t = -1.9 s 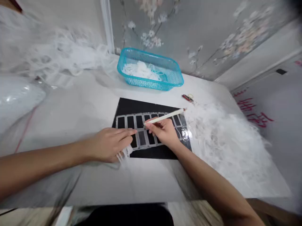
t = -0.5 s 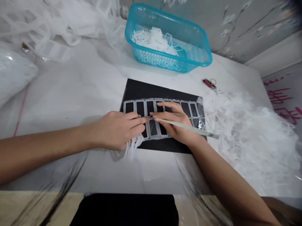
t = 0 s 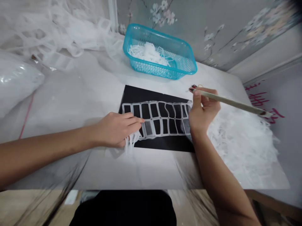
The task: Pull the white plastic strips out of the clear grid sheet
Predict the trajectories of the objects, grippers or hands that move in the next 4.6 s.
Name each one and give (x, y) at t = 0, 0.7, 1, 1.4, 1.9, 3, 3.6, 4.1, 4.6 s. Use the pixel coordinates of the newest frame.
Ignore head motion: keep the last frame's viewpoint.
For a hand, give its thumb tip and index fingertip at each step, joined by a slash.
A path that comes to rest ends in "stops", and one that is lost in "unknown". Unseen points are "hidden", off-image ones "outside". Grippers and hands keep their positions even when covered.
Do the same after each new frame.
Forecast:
long white pen-like picking tool: (180, 122) (187, 113) (186, 110) (184, 112) (185, 115) (241, 90) (177, 128) (175, 131) (177, 131)
bunch of white plastic strips: (132, 140) (136, 133) (139, 140) (139, 139) (138, 140) (139, 138) (140, 142) (136, 162) (131, 180)
left hand: (127, 127)/(136, 128) (134, 127)/(148, 125) (132, 129)/(150, 135) (135, 125)/(147, 129) (132, 127)/(146, 127) (132, 124)/(147, 127) (145, 135)/(152, 133) (140, 168)/(139, 166) (141, 158)/(139, 158)

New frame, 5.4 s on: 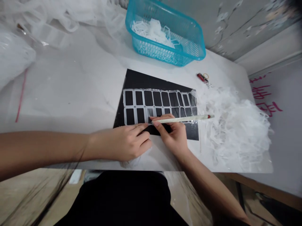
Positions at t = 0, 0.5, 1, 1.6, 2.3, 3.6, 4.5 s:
long white pen-like picking tool: (182, 119) (177, 136) (230, 115) (190, 121) (190, 123) (196, 76) (204, 130)
bunch of white plastic strips: (130, 163) hidden hidden (129, 157) (131, 157) (135, 152) (147, 147)
left hand: (144, 140)/(140, 141) (142, 138)/(143, 139) (143, 138)/(146, 140) (142, 135)/(147, 135) (140, 135)/(146, 135) (142, 132)/(148, 133) (152, 140)/(155, 142)
right hand: (155, 121)/(151, 122) (160, 119)/(150, 115) (182, 115)/(180, 113) (164, 123)/(161, 124) (163, 124)/(160, 125) (175, 77)/(171, 82) (179, 132)/(174, 130)

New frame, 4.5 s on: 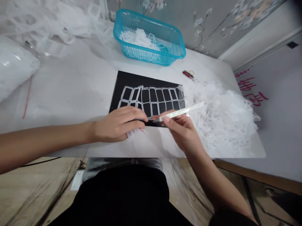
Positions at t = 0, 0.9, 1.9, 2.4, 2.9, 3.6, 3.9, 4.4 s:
long white pen-like picking tool: (180, 112) (182, 111) (183, 115) (180, 122) (221, 80) (187, 110) (209, 94) (160, 92)
bunch of white plastic strips: (135, 132) hidden hidden hidden hidden hidden (123, 114) hidden
left hand: (139, 125)/(143, 128) (148, 126)/(149, 127) (146, 125)/(150, 126) (144, 125)/(153, 126) (140, 125)/(151, 124) (135, 130)/(147, 133) (115, 105)/(127, 103) unknown
right hand: (161, 117)/(157, 116) (159, 115)/(157, 116) (161, 117)/(157, 117) (161, 114)/(154, 114) (187, 79)/(184, 81) (167, 112)/(166, 112) (177, 97)/(177, 98) (138, 99)/(136, 100)

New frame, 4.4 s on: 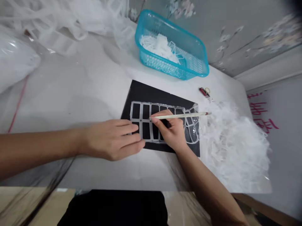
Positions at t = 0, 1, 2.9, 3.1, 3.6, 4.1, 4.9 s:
long white pen-like picking tool: (180, 116) (185, 120) (177, 115) (167, 115) (167, 117) (172, 120) (169, 72)
clear plastic grid sheet: (163, 122) (163, 122) (163, 122) (163, 122) (163, 122) (163, 122) (160, 116)
bunch of white plastic strips: hidden hidden hidden hidden (122, 165) (129, 158) (138, 145)
right hand: (152, 118)/(149, 119) (153, 120)/(150, 122) (146, 115)/(144, 114) (139, 119)/(136, 119) (139, 119)/(135, 119) (142, 118)/(136, 121) (152, 76)/(147, 78)

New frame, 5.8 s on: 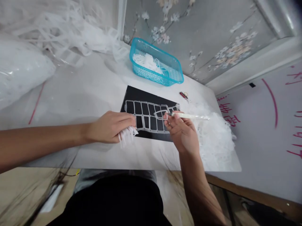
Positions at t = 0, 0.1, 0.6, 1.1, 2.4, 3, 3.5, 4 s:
long white pen-like picking tool: (190, 116) (187, 119) (164, 126) (169, 125) (161, 129) (156, 138) (165, 75) (160, 123)
bunch of white plastic strips: (128, 135) (127, 139) (125, 147) hidden hidden hidden (133, 148) (129, 142)
left hand: (127, 125)/(132, 127) (130, 130)/(135, 133) (130, 138)/(136, 139) (132, 163)/(127, 162) (130, 141)/(128, 144) (130, 141)/(129, 144) (128, 137)/(130, 140) (130, 132)/(137, 133)
right hand: (174, 113)/(173, 113) (173, 116)/(171, 116) (155, 127)/(153, 128) (145, 129)/(142, 128) (137, 130)/(132, 131) (136, 126)/(130, 125) (143, 78)/(140, 81) (144, 130)/(144, 129)

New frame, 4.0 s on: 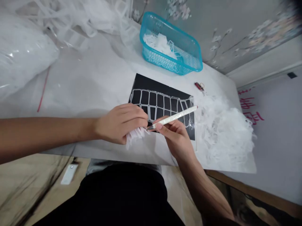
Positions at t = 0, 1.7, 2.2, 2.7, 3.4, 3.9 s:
long white pen-like picking tool: (173, 118) (174, 125) (170, 103) (183, 104) (183, 113) (178, 119)
bunch of white plastic strips: (137, 136) hidden (138, 144) (141, 134) (139, 142) (142, 140)
left hand: (138, 125)/(146, 127) (141, 134)/(138, 135) (130, 134)/(139, 131) (137, 125)/(145, 126) (136, 132)/(143, 133) (134, 129)/(143, 129)
right hand: (153, 124)/(153, 123) (149, 122)/(144, 122) (152, 98)/(148, 97) (158, 108)/(159, 108) (160, 115)/(158, 114) (153, 120)/(150, 119)

